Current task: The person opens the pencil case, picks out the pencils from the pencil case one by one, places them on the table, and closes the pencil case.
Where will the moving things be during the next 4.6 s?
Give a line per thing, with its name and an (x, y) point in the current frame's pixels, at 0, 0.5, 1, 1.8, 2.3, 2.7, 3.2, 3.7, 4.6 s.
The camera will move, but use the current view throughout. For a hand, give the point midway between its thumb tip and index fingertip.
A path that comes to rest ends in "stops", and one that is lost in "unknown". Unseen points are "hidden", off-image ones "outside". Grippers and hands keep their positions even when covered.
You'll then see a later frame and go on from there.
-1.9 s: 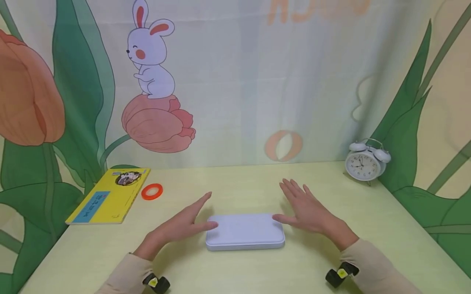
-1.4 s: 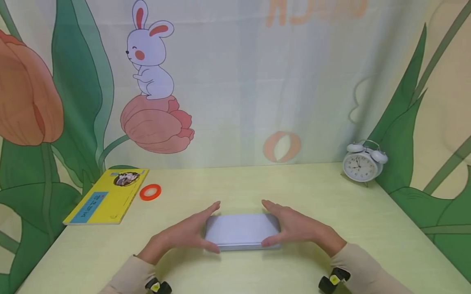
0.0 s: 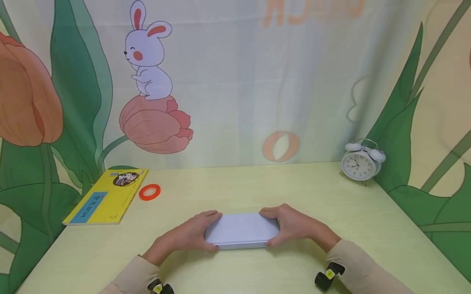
left hand: (222, 224) (222, 225) (218, 217) (213, 212) (215, 216) (216, 222) stops
right hand: (261, 220) (260, 220) (261, 211) (266, 195) (266, 214) (265, 214) (262, 206) (246, 220) (244, 224)

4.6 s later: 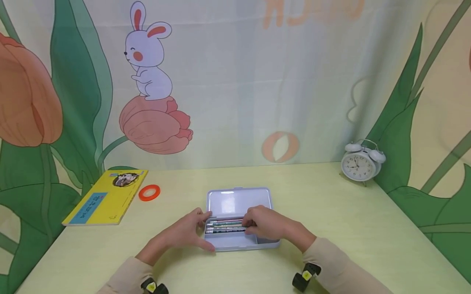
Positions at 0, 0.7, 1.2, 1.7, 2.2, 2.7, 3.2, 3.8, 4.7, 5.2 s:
teal pencil with eraser: hidden (246, 212) (297, 206) (312, 209) stops
right hand: (244, 224) (258, 212) (300, 202) (310, 204) (308, 206) (301, 199) (257, 212) (248, 217) (248, 216) (261, 207)

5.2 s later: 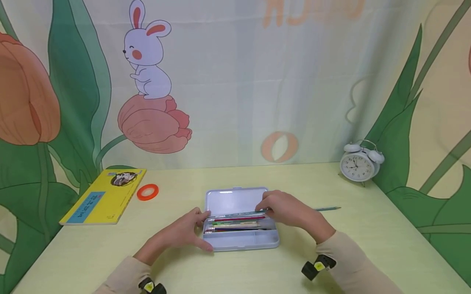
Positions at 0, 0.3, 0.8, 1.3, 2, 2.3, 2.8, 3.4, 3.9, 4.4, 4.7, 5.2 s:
teal pencil with printed lettering: (247, 214) (265, 212) (287, 209) (300, 204) (313, 216) (313, 214) (312, 213) stops
right hand: (260, 207) (274, 206) (296, 206) (306, 201) (318, 209) (316, 209) (313, 208) (313, 207) (313, 207) (290, 202) (267, 212) (252, 213)

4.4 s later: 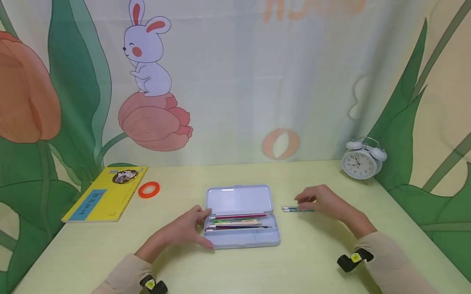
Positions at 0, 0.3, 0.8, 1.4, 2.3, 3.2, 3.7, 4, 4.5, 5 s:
red pencil with eraser: (239, 216) (239, 216) (239, 216) (239, 216) (240, 215) (246, 206) (281, 206) (302, 203) (312, 211) (314, 212)
right hand: (292, 200) (268, 210) (253, 211) (250, 211) (250, 208) (256, 203) (288, 203) (307, 202) (317, 207) (315, 209)

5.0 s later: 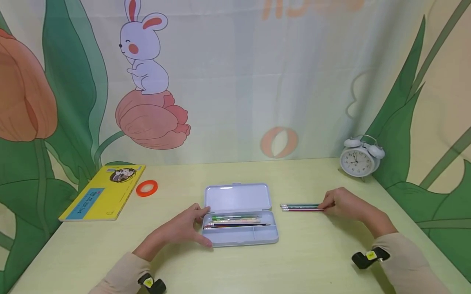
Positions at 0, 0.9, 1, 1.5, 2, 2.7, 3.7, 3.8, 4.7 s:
black pencil with eraser: hidden hidden hidden hidden hidden (234, 223) (252, 214) (262, 213) (315, 213)
right hand: (313, 207) (312, 205) (311, 205) (285, 204) (249, 217) (244, 221) (261, 209) (270, 208) (316, 206)

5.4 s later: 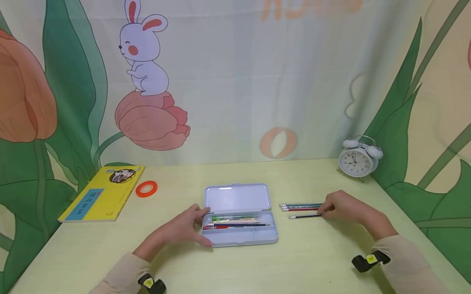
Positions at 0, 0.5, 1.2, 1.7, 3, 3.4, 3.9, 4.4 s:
dark blue pencil with eraser: (239, 225) (239, 225) (239, 225) (239, 225) (238, 224) (239, 223) (238, 217) (247, 218)
right hand: (313, 210) (309, 209) (308, 206) (301, 203) (256, 218) (253, 217) (252, 213) (262, 209)

